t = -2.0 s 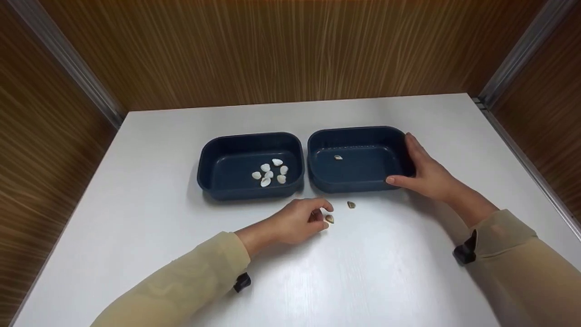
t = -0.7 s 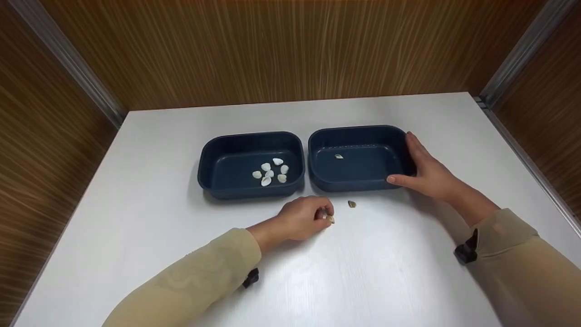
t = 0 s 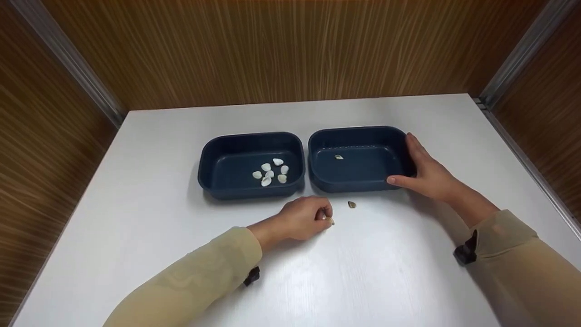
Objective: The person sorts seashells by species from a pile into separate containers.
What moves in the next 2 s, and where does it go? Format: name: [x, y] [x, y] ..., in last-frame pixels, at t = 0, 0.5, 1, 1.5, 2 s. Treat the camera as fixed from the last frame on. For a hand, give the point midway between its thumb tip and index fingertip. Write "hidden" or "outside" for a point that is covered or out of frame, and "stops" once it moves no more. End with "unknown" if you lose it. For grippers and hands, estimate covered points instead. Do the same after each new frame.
small tan seashell: [330, 221] [329, 221] [328, 221] [326, 218] [335, 206]
left hand: [333, 219] [333, 219] [331, 219] [332, 219] [340, 208]

